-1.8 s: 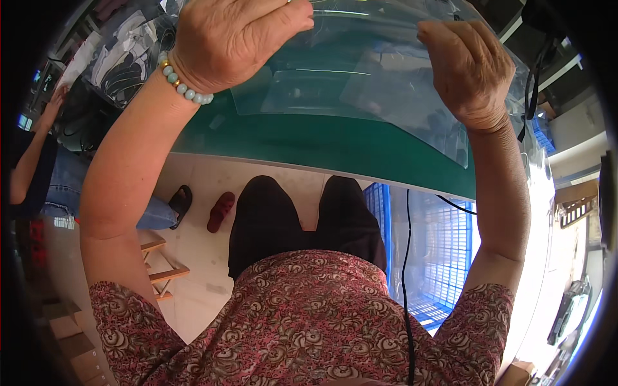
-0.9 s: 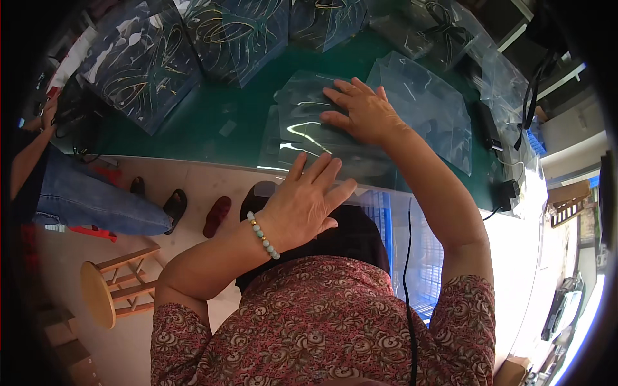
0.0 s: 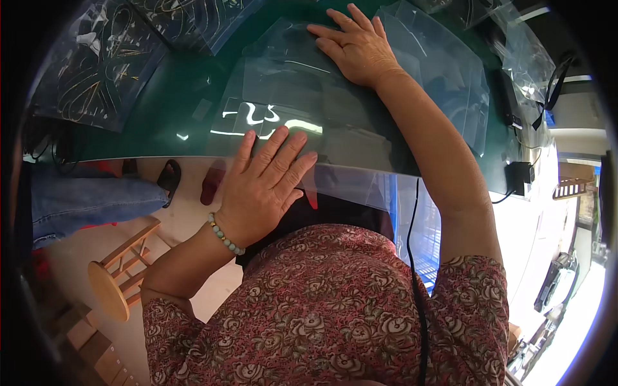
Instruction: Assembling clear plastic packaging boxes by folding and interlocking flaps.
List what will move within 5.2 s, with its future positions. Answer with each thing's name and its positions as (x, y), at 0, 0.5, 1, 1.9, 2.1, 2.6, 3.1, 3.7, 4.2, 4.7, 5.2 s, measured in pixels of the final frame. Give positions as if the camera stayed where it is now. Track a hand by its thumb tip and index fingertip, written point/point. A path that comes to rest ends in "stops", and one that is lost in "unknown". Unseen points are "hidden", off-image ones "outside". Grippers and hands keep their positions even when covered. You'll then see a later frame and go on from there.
clear plastic folding box: (309, 114) (302, 112) (297, 98) (303, 189) (302, 187) (273, 222) (289, 314) (283, 298) (287, 271) (285, 275) (302, 269)
left hand: (298, 191)/(311, 156) (358, 203)/(384, 166) (295, 163)/(309, 163) (226, 234)/(242, 227) (219, 235)/(235, 231) (261, 273)/(251, 266) (300, 350)/(290, 352) (245, 319)/(249, 296) (268, 301)/(269, 298) (228, 287)/(230, 289) (264, 283)/(263, 265)
right hand: (319, 42)/(311, 25) (314, 36)/(309, 19) (326, 23)/(342, 10) (424, 212)/(406, 188) (400, 211)/(399, 217) (361, 232)/(382, 205) (325, 293)/(331, 308) (321, 286)/(310, 291) (320, 287)/(316, 285) (365, 268)/(366, 258) (370, 271)/(354, 248)

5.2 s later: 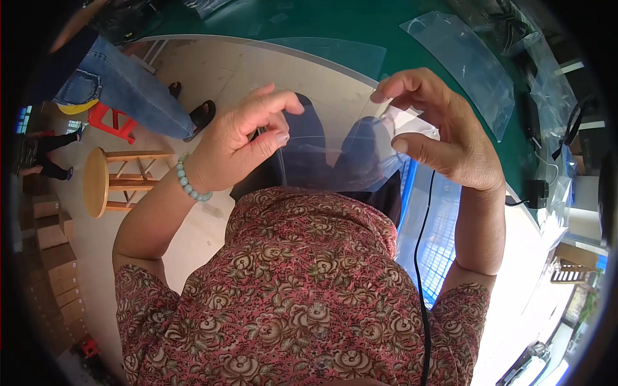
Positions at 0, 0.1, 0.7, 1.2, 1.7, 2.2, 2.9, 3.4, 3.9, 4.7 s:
clear plastic folding box: (330, 121) (332, 119) (318, 119) (332, 120) (337, 123) (342, 127) (364, 123) (344, 124) (311, 112) (276, 116)
left hand: (284, 140)/(294, 114) (273, 131)/(282, 93) (287, 152)/(295, 118) (289, 155)/(293, 144) (307, 159)/(306, 138) (300, 162)/(297, 153) (326, 150)/(330, 145) (322, 200)/(315, 181) (293, 177)/(270, 153) (259, 171)/(253, 129)
right hand: (391, 145)/(384, 103) (398, 132)/(393, 89) (378, 153)/(371, 119) (390, 152)/(388, 123) (393, 153)/(384, 138) (394, 174)/(386, 174) (394, 181)/(410, 180) (396, 175)/(391, 148) (356, 145)/(360, 122) (335, 147)/(323, 115)

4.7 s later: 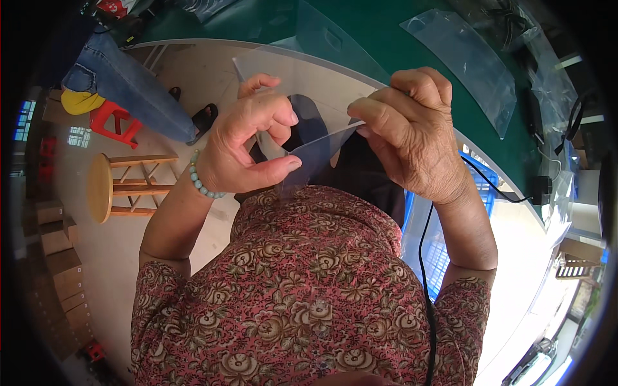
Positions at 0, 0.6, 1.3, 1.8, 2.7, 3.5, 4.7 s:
clear plastic folding box: (314, 111) (314, 106) (297, 115) (318, 124) (337, 137) (349, 147) (370, 157)
left hand: (295, 160)/(296, 120) (274, 137)/(278, 139) (290, 148)/(292, 127) (291, 162)/(291, 156) (263, 155)/(284, 142) (324, 164)/(311, 145) (341, 204)/(329, 192)
right hand: (362, 139)/(354, 110) (335, 151)/(333, 116) (335, 157)/(326, 125) (346, 174)/(347, 174) (411, 161)/(407, 149) (385, 162)/(385, 140) (385, 142)/(363, 97)

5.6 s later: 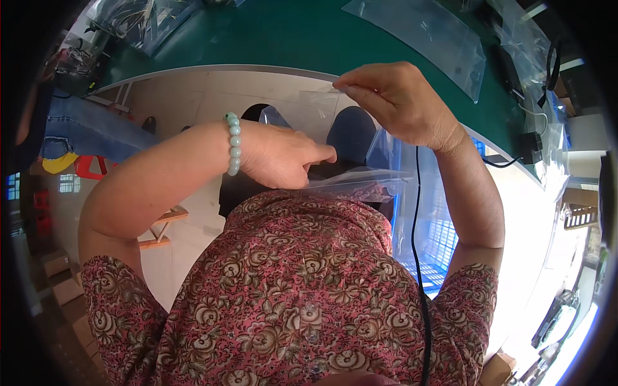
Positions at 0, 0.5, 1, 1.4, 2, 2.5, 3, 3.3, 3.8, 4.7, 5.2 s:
clear plastic folding box: (343, 150) (363, 141) (326, 148) (283, 168) (298, 157) (292, 151) (337, 153) (335, 135) (368, 119) (296, 187) (298, 150)
left hand: (299, 179)/(323, 166) (328, 108)/(337, 105) (232, 191)/(237, 92) (221, 196)/(241, 147) (227, 186)/(245, 145) (241, 118)/(234, 87) (249, 180)/(268, 155) (284, 191)/(326, 101) (272, 159)/(334, 51) (338, 152)/(336, 146) (330, 129)/(333, 110)
right hand: (351, 89)/(342, 82) (374, 69)/(364, 72) (373, 77)/(362, 83) (339, 108)/(316, 89) (325, 95)/(327, 105) (326, 126)/(321, 92) (391, 132)/(388, 98) (389, 126)/(391, 86) (428, 120)/(424, 97) (407, 158)/(392, 149) (367, 160)/(359, 139)

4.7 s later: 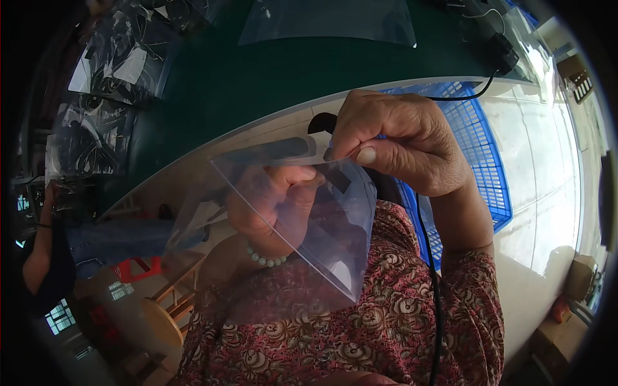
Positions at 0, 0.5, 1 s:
clear plastic folding box: (285, 222) (272, 192) (270, 220)
left hand: (310, 171)/(304, 169) (289, 161)/(285, 142) (313, 180)/(285, 155)
right hand: (356, 155)/(342, 153) (329, 171)/(316, 156) (340, 208)/(315, 150)

